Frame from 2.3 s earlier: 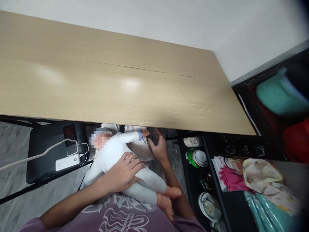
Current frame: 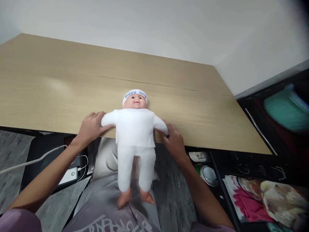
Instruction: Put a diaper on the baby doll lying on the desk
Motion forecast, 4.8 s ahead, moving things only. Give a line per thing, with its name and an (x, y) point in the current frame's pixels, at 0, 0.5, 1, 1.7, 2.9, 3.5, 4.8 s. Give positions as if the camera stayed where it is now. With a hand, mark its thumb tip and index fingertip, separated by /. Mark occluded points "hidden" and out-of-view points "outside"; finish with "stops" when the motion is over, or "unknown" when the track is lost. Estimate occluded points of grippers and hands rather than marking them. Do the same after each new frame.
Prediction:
baby doll in white outfit: (136, 135) (135, 100) (136, 81) (135, 74) stops
white disposable diaper: (142, 166) (142, 166) (142, 166) (142, 166) (140, 166) (137, 167) (135, 150)
left hand: (115, 125)/(106, 119) (119, 93)/(109, 89) (123, 77)/(113, 71) (117, 76)/(109, 69) unknown
right hand: (159, 130)/(160, 122) (153, 99)/(157, 94) (152, 82)/(156, 79) (153, 81)/(158, 73) (145, 165)/(145, 166) (144, 171)/(147, 172) (125, 135)/(128, 121)

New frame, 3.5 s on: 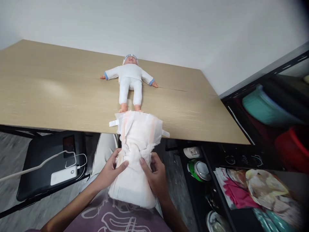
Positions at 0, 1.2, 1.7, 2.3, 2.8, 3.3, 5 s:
baby doll in white outfit: (130, 77) (130, 77) (131, 76) (129, 69) (125, 66) (128, 69) (130, 84)
white disposable diaper: (135, 158) (133, 144) (132, 136) (130, 136) (129, 102) (129, 98) (130, 94)
left hand: (130, 160)/(129, 153) (119, 108)/(126, 100) (128, 108)/(140, 109) (142, 89)/(147, 83) (141, 73)/(142, 67) (140, 82)/(142, 76) (123, 91)/(121, 93)
right hand: (141, 159)/(144, 162) (123, 131)/(125, 118) (124, 131)/(126, 119) (121, 119)/(122, 107) (120, 89)/(122, 84) (135, 90)/(134, 92) (140, 96)/(137, 97)

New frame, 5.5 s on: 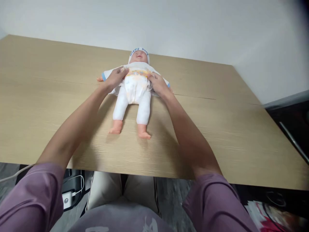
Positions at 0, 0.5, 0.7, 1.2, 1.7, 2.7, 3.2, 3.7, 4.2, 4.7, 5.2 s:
white disposable diaper: (136, 86) (136, 104) (137, 105) (137, 107) (136, 108) (135, 106) (131, 106) (134, 108) (133, 107) (132, 109) (136, 107)
left hand: (132, 67)/(127, 75) (128, 84)/(120, 93) (126, 81)/(125, 79) (153, 106)/(151, 96) (154, 110)/(151, 96) (115, 96)/(112, 93) (110, 106)/(103, 110) (128, 87)/(125, 97) (126, 90)/(122, 94) (125, 105)/(123, 106) (132, 123)/(123, 122)
right hand: (146, 71)/(144, 78) (150, 93)/(153, 96) (158, 99)/(160, 99) (157, 108)/(163, 108) (157, 96)/(161, 103) (149, 103)/(144, 91) (126, 96)/(123, 89) (122, 97)/(123, 81) (129, 91)/(125, 83) (139, 112)/(132, 111) (138, 125)/(140, 123)

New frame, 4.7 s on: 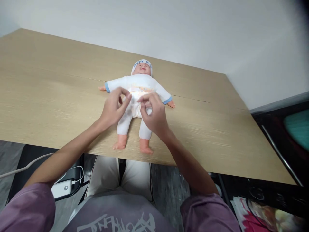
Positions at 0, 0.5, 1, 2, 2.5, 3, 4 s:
left hand: (131, 97)/(129, 99) (135, 115)/(127, 114) (135, 111)/(130, 111) (134, 111)/(124, 102) (136, 112)/(133, 108) (135, 107)/(131, 106) (136, 106)/(131, 110)
right hand: (143, 104)/(137, 103) (140, 118)/(142, 117) (139, 115)/(139, 114) (138, 116)/(139, 112) (136, 117)/(140, 112) (142, 110)/(146, 111) (140, 110)/(144, 116)

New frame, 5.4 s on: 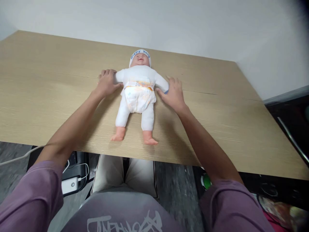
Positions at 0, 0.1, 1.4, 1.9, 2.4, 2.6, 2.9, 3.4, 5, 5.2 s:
baby doll in white outfit: (139, 84) (139, 84) (136, 195) (136, 193) (136, 193) (138, 197) (139, 193) (138, 196) (128, 202) (128, 202)
white disposable diaper: (139, 97) (139, 97) (150, 208) (147, 207) (148, 208) (152, 215) (153, 211) (150, 220) (147, 171) (147, 174)
left hand: (122, 86)/(117, 75) (123, 85)/(118, 75) (82, 222)/(87, 211) unknown
right hand: (155, 87)/(163, 79) (153, 85)/(160, 77) (151, 174)/(142, 164) (149, 169)/(144, 166) (155, 195)/(153, 188) (156, 191)/(153, 188) (159, 182)/(157, 181) (148, 196)/(141, 187) (151, 173)/(151, 170) (152, 175)/(163, 165)

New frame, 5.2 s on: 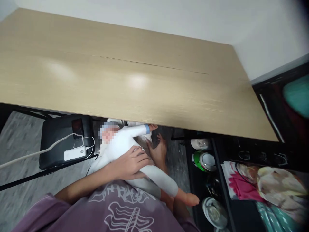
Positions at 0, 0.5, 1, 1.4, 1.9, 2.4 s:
baby doll in white outfit: (128, 156) (127, 156) (130, 166) (140, 135) (139, 103) (139, 78)
white disposable diaper: (144, 140) (138, 126) stops
left hand: (149, 176)/(153, 164) (132, 172)/(135, 163) (105, 171)/(103, 159) (116, 125)/(115, 113) (119, 93)/(113, 87) (122, 69)/(116, 64)
right hand: (148, 139)/(158, 134) (136, 137)/(133, 132) (143, 143)/(137, 135) (162, 125)/(165, 115) (162, 100)/(165, 95) (157, 75)/(162, 73)

